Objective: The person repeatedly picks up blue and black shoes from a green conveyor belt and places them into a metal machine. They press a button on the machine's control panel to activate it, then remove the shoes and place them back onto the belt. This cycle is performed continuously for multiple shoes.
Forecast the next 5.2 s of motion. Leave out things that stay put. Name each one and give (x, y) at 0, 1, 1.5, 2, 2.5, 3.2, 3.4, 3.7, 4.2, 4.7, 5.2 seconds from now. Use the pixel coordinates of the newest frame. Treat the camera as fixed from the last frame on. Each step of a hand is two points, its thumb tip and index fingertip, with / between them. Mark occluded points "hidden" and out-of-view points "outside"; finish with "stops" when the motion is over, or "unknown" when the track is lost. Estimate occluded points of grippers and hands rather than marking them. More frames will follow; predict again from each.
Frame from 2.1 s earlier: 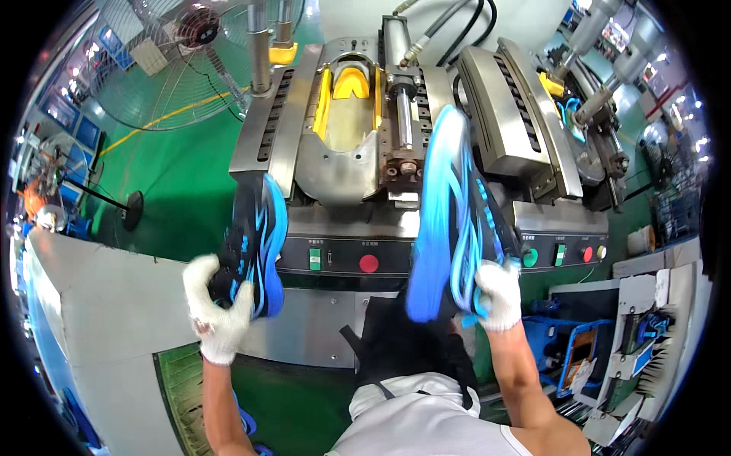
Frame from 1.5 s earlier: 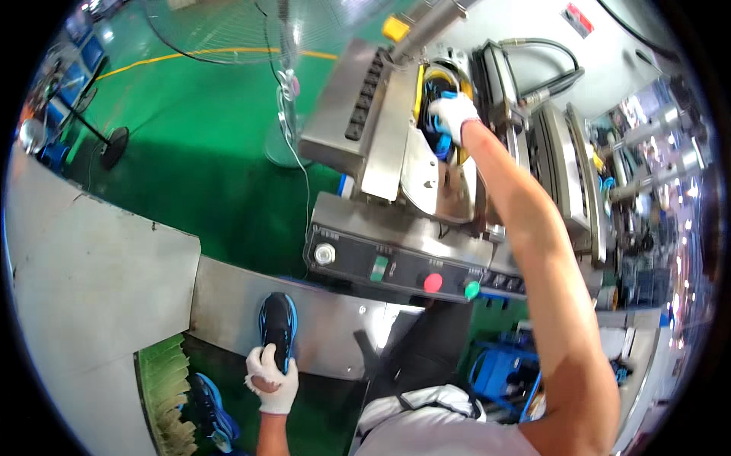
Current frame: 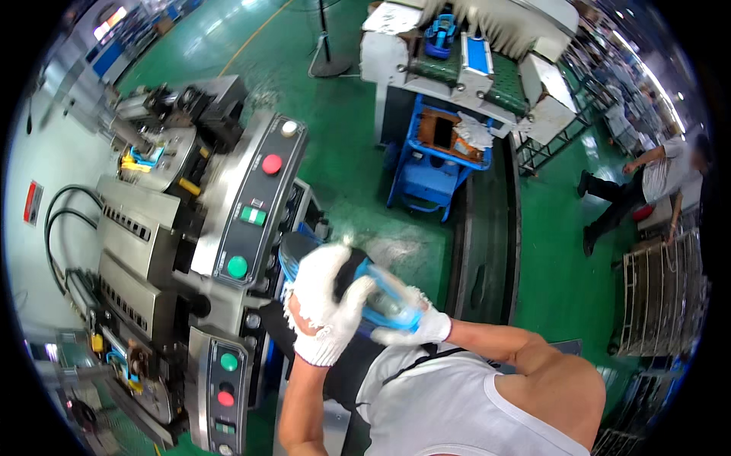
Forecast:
blue and black sneaker: (348, 283) hidden hidden hidden hidden (439, 25) stops
blue and black sneaker: (144, 156) (144, 156) (144, 156) (144, 156) (144, 156) (144, 156) (144, 156) (144, 156) (170, 176) (155, 206) (273, 363)
blue and black sneaker: hidden hidden outside outside (453, 451) (290, 450) (292, 367) (349, 271) (361, 236) (340, 212) (161, 160)
left hand: (361, 280)/(345, 255) (349, 328)/(333, 314) outside outside outside/(468, 453) (311, 434)/(301, 436) (281, 374)/(251, 359) (172, 212)/(148, 199) (151, 164)/(145, 159) (139, 234)/(128, 215) (315, 388)/(309, 366)
right hand: (385, 327)/(367, 276) (509, 69)/(516, 72) (363, 236)/(354, 215) (313, 250)/(298, 233) (298, 288)/(278, 278) (313, 429)/(303, 423) (316, 371)/(303, 351) (377, 284)/(370, 264) (388, 260)/(403, 257) (373, 232)/(375, 220) (164, 148)/(180, 131)

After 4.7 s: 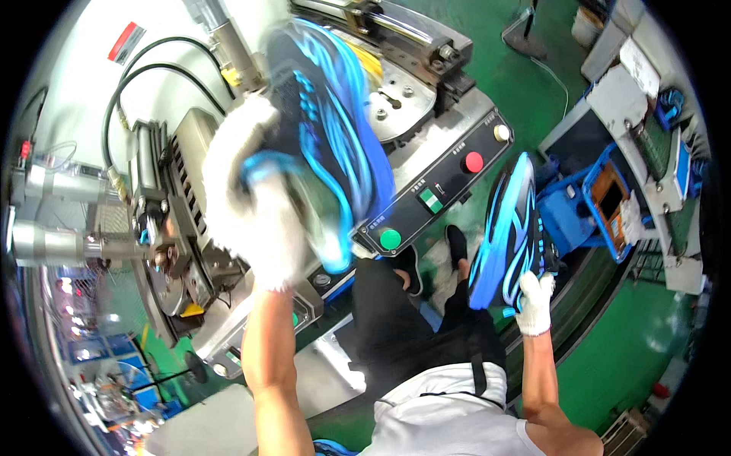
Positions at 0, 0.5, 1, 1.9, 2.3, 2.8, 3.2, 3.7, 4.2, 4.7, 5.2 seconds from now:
blue and black sneaker: (150, 250) (150, 250) (150, 250) (150, 250) (150, 250) (150, 250) (150, 250) (150, 250) (150, 250) (185, 244) (163, 250)
blue and black sneaker: (322, 142) (368, 346) (361, 343) (466, 351) (678, 327) (698, 202) (697, 187) stops
blue and black sneaker: (511, 237) (345, 49) (347, 62) (314, 37) stops
blue and black sneaker: (343, 455) (343, 455) (343, 455) (343, 455) (343, 455) (343, 455) (343, 455) (350, 450) (337, 397) (424, 303) (431, 301)
left hand: (270, 158)/(261, 123) (365, 373)/(377, 356) (366, 363)/(370, 350) (443, 345)/(456, 328) (607, 376)/(643, 366) (448, 360)/(453, 339) (287, 426)/(285, 425) (356, 447)/(346, 455) (331, 406)/(307, 385) (187, 242)/(164, 230) (159, 248)/(144, 239)
right hand: (522, 275)/(528, 259) (342, 40)/(369, 30) (328, 75)/(353, 52) (451, 388)/(489, 329) (625, 318)/(645, 302) (684, 209)/(687, 210) (614, 228)/(620, 228) (491, 258)/(498, 236) (340, 371)/(342, 371) (422, 325)/(413, 308) (451, 329)/(440, 301)

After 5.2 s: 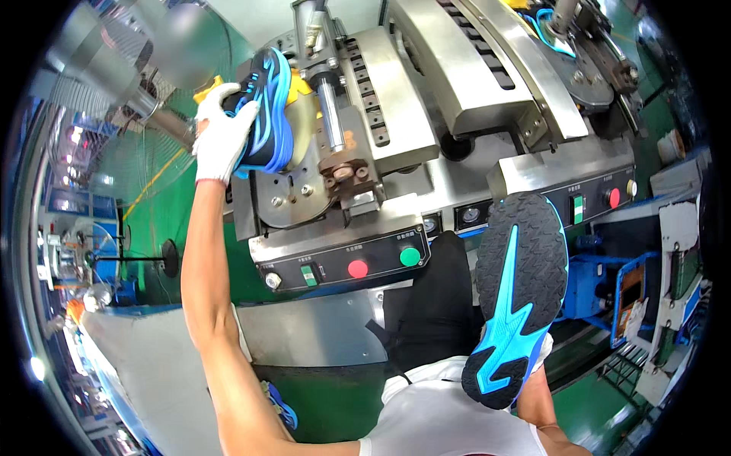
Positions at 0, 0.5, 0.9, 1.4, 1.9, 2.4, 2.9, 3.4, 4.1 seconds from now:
blue and black sneaker: (263, 112) (285, 342) (305, 340) (301, 336) (317, 344) (533, 346) (692, 300) hidden hidden
blue and black sneaker: (516, 299) (369, 175) (299, 101) (294, 121) (274, 115) stops
left hand: (254, 107)/(236, 90) (290, 360)/(275, 349) (326, 362)/(307, 351) (321, 350)/(299, 340) (313, 341)/(311, 339) (527, 338)/(533, 331) (564, 377)/(591, 364) (485, 348)/(491, 332) outside
right hand: (519, 331)/(513, 303) (406, 197)/(399, 178) (287, 89)/(304, 75) (268, 122)/(289, 93) (400, 284)/(384, 250) (477, 374)/(519, 329) (679, 288)/(675, 298) (685, 265)/(689, 274) (514, 273)/(519, 245)

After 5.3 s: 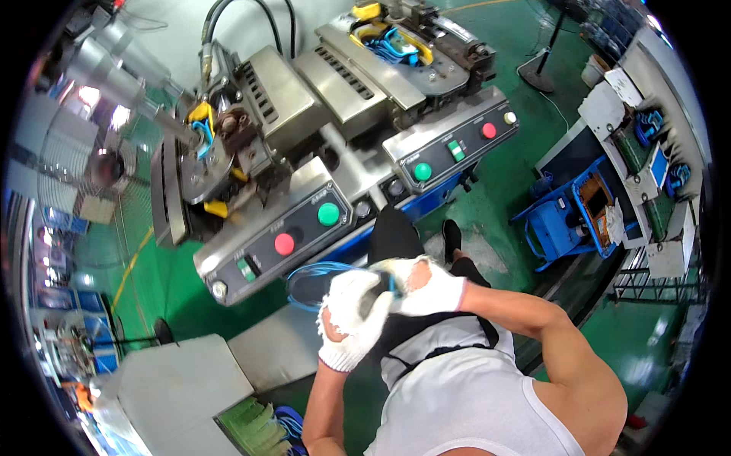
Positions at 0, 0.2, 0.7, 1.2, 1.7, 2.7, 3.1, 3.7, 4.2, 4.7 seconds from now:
blue and black sneaker: (392, 46) (392, 46) (391, 54) (408, 38) (390, 244) (417, 252) (618, 236) (670, 203) (662, 195) (662, 195)
blue and black sneaker: (337, 287) (462, 249) (489, 269) (503, 217) (408, 30) (398, 23) stops
left hand: (382, 296)/(371, 277) (416, 148)/(404, 111) (389, 33)/(376, 26) (377, 19)/(367, 5) (391, 291)/(404, 273) (391, 275)/(400, 261) (532, 252)/(553, 240) (495, 300)/(507, 281) (417, 300)/(411, 288) (287, 416)/(280, 420)
right hand: (384, 303)/(379, 282) (484, 265)/(483, 237) (506, 273)/(506, 269) (515, 240)/(524, 227) (417, 30)/(429, 29) (398, 193)/(409, 151) (493, 292)/(544, 252) (661, 212)/(668, 222) (603, 218)/(600, 216) (407, 392)/(373, 377)

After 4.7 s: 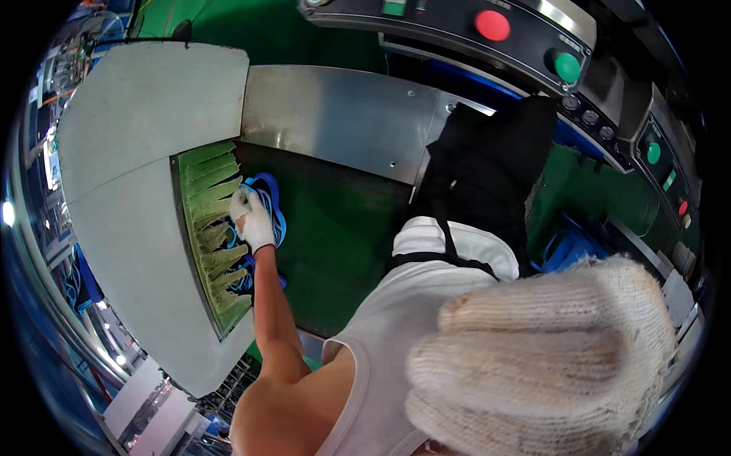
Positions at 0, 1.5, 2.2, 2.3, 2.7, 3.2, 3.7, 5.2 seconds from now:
blue and black sneaker: hidden hidden hidden hidden (291, 115) (303, 115) (304, 102) (624, 331)
blue and black sneaker: (263, 211) (601, 196) (606, 164) (613, 142) hidden outside outside hidden
right hand: (504, 371)/(475, 311) (555, 239)/(546, 185) (571, 233)/(582, 185) (576, 217)/(587, 169) unknown

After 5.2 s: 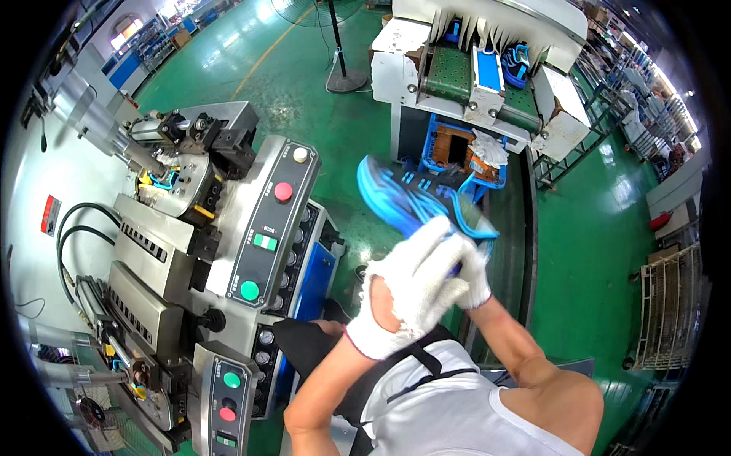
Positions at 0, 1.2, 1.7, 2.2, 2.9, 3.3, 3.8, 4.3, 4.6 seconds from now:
blue and black sneaker: (425, 211) (451, 47) stops
blue and black sneaker: (163, 179) (163, 179) (163, 179) (163, 179) (163, 179) (163, 179) (185, 195) (159, 208) (246, 328)
blue and black sneaker: hidden outside outside outside outside (308, 329) (322, 205) (323, 230) (286, 187)
left hand: (450, 288)/(453, 243) outside outside outside (320, 452)/(312, 455) (206, 291)/(175, 270) (168, 190)/(159, 183) (128, 216)/(119, 208) (260, 361)/(257, 351)
right hand: (450, 238)/(450, 209) (371, 247)/(371, 233) (324, 275)/(313, 259) (330, 309)/(310, 296) (327, 449)/(314, 444) (369, 335)/(354, 307) (399, 297)/(395, 294) (388, 288)/(386, 267) (319, 209)/(320, 199)

